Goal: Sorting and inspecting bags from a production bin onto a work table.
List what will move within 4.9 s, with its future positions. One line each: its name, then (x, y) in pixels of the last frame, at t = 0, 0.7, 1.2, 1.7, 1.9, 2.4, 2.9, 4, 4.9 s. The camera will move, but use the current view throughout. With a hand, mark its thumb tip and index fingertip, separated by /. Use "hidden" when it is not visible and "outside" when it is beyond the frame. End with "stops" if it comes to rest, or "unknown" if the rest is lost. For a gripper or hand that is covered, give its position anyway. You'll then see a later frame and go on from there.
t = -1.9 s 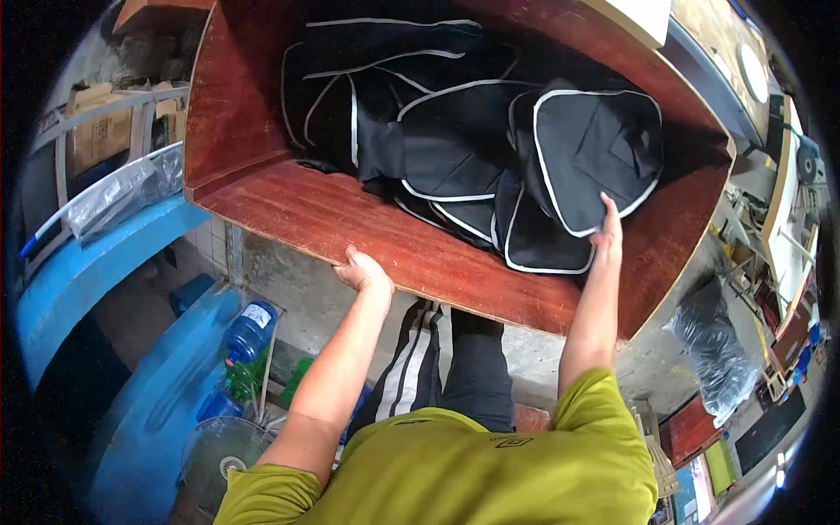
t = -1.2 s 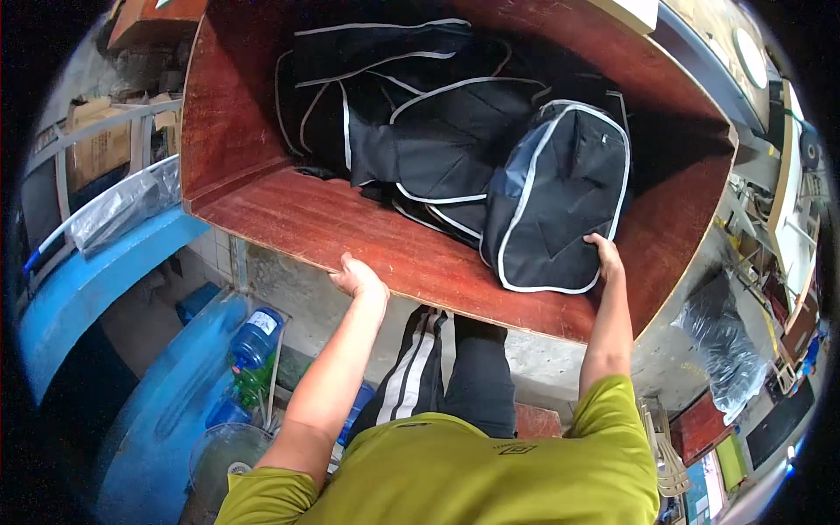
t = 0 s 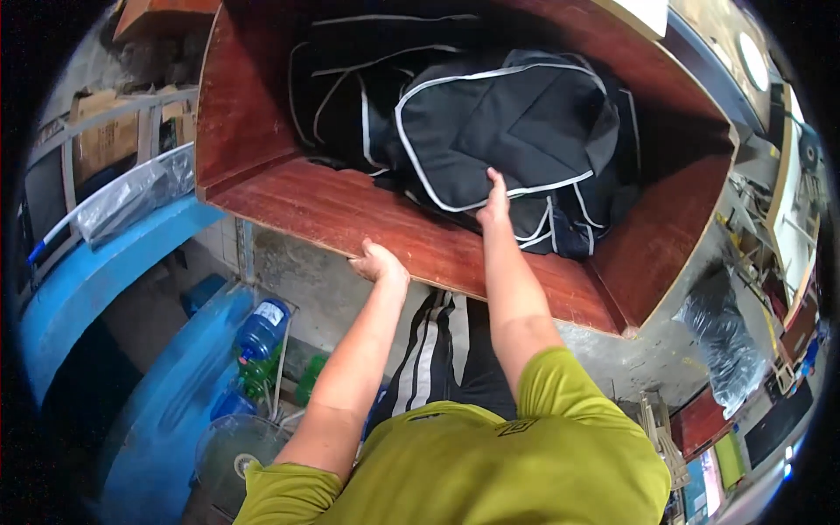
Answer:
bunch of black bags with white piping: (505, 131) (613, 362) outside outside (512, 499) (508, 483) stops
bunch of black and navy bags with white piping: hidden hidden hidden hidden hidden (599, 146) (599, 146) (653, 186) (599, 163)
left hand: (366, 240)/(358, 247) (351, 214)/(355, 225) (402, 326)/(391, 332) (516, 404)/(510, 388) (517, 432)/(513, 421) (421, 358)/(416, 348) (385, 241)/(364, 237) (373, 241)/(350, 255) (376, 240)/(349, 255)
right hand: (489, 168)/(481, 173) (614, 435)/(608, 416) outside outside (507, 488)/(508, 488) (507, 434)/(509, 427) (554, 366)/(552, 350) (727, 259)/(716, 226) (543, 182)/(577, 159)

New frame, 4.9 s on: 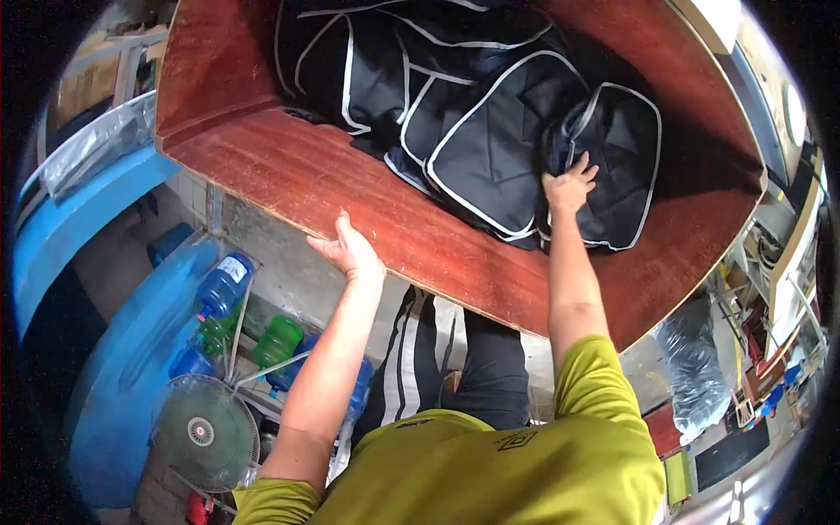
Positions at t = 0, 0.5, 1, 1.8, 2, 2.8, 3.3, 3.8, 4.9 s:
bunch of black and navy bags with white piping: (610, 164) (649, 208) (526, 163) (315, 64) (464, 95) (592, 421) outside outside (459, 512)
left hand: (338, 212)/(308, 224) (343, 209)/(314, 224) (344, 210)/(317, 221) (320, 213)/(322, 198) (328, 217)/(309, 226) (324, 196)/(307, 201) (366, 296)/(354, 310) (442, 363)/(436, 356) (334, 317)/(335, 308)
right hand: (543, 171)/(587, 155) (706, 275)/(712, 262) (561, 175)/(553, 181) (418, 162)/(438, 120) (497, 140)/(497, 142) (605, 353)/(604, 331) outside outside (449, 423)/(458, 415)

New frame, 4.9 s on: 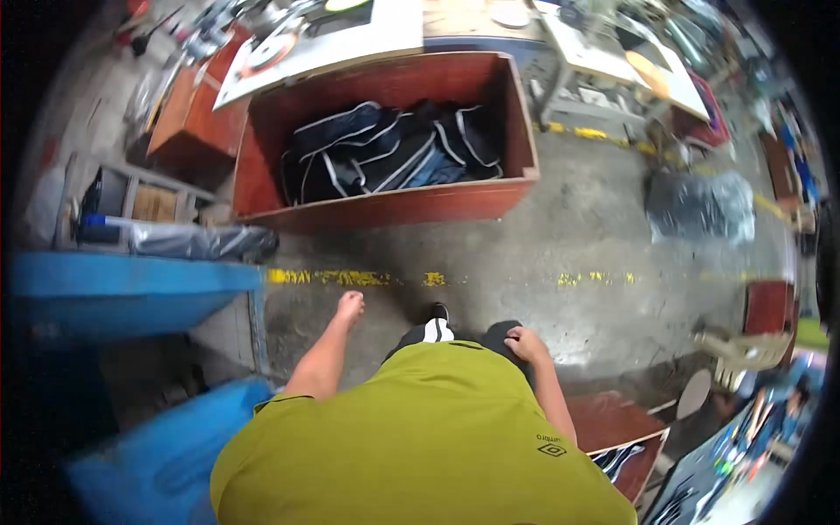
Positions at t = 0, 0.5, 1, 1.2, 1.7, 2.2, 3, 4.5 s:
bunch of black bags with white piping: (337, 127) (337, 127) (340, 123) (336, 144) (363, 143) (410, 126) (284, 152) (360, 133)
left hand: (364, 293)/(364, 292) (308, 213)/(299, 227) (309, 202)/(295, 219) (303, 211)/(289, 229) stops
right hand: (507, 343)/(511, 336) (442, 201)/(442, 195) (374, 96)/(378, 106) (364, 106)/(365, 111) (395, 133)/(397, 135) (458, 116)/(458, 119) (304, 141)/(313, 134) (386, 127)/(391, 132)

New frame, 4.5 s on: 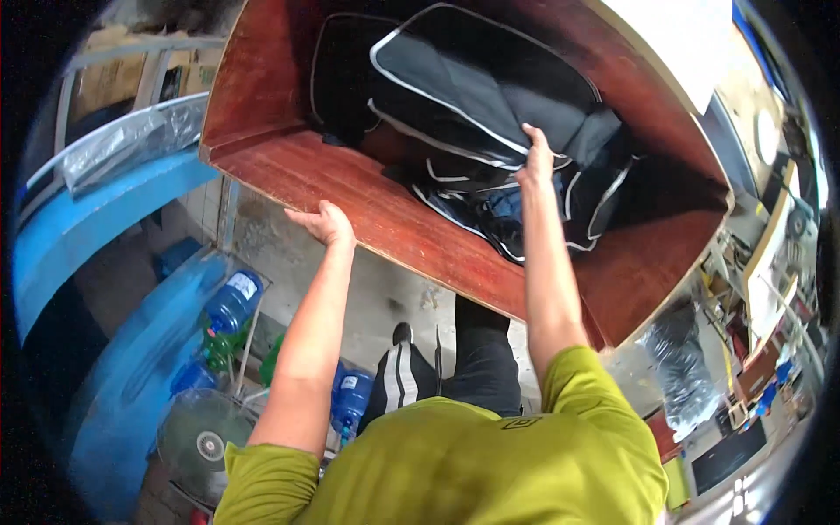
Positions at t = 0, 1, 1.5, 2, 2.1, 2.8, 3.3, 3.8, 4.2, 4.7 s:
bunch of black bags with white piping: (486, 94) outside outside (479, 471) stops
bunch of black bags with white piping: hidden hidden hidden hidden hidden (501, 129) (501, 129) (429, 85) (345, 94) (342, 110)
left hand: (326, 199)/(291, 205) (417, 337)/(408, 335) (497, 421)/(503, 402) (441, 397)/(446, 380) (429, 389)/(431, 371) (312, 279)/(297, 259) (276, 166)/(258, 180) (275, 182)/(261, 192) (282, 182)/(262, 186) (270, 191)/(251, 192)
right hand: (535, 128)/(533, 128) outside outside (465, 432)/(464, 428) (454, 432)/(458, 423) (510, 378)/(512, 367) (508, 163)/(512, 179) (414, 112)/(428, 99) (366, 104)/(391, 95) (352, 103)/(371, 104)

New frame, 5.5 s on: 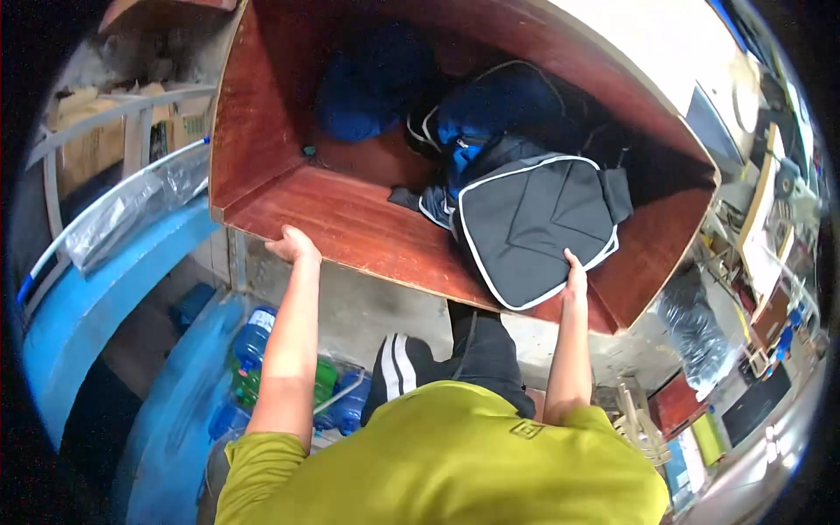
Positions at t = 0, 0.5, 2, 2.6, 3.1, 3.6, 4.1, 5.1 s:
bunch of black bags with white piping: (538, 230) (555, 391) (520, 477) stops
bunch of black and gray-blue bags with white piping: (596, 186) (596, 186) (596, 186) (596, 186) (596, 186) (620, 175) (566, 200) (603, 189)
left hand: (284, 227)/(269, 235) (272, 204)/(272, 207) (471, 369)/(469, 356) (436, 313)/(439, 300) (457, 246)/(441, 257) (456, 260)/(443, 275) (465, 255)/(450, 266) (449, 255)/(435, 268)
right hand: (567, 249)/(566, 250) (564, 438)/(564, 423) (494, 418)/(497, 406) (550, 391)/(554, 384) (568, 223)/(566, 226) (650, 195)/(643, 184) (532, 259)/(525, 261) (589, 186)/(582, 189)

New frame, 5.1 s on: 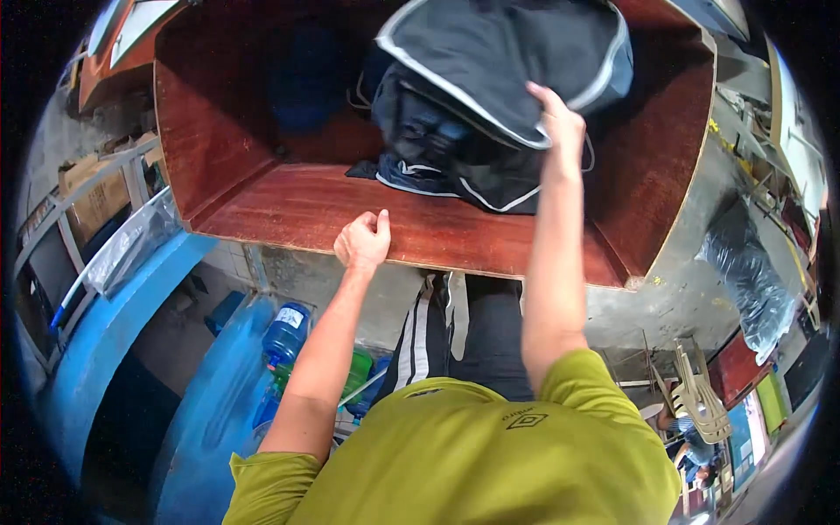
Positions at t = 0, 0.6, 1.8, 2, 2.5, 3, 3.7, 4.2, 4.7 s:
bunch of black and gray-blue bags with white piping: (505, 72) (543, 142) outside outside (553, 496) (546, 496) (548, 513) hidden hidden
left hand: (383, 212)/(374, 229) (392, 209)/(385, 223) (407, 336)/(400, 316) (490, 345)/(487, 327) (469, 396)/(469, 383) (453, 391)/(451, 378) (342, 311)/(341, 300) (327, 215)/(324, 218) (337, 211)/(325, 225)
right hand: (528, 90)/(529, 100) (544, 171)/(541, 174) outside outside (536, 452)/(540, 451) (546, 451)/(551, 449) (546, 388)/(554, 376) (521, 170)/(532, 155) (497, 101)/(531, 99)

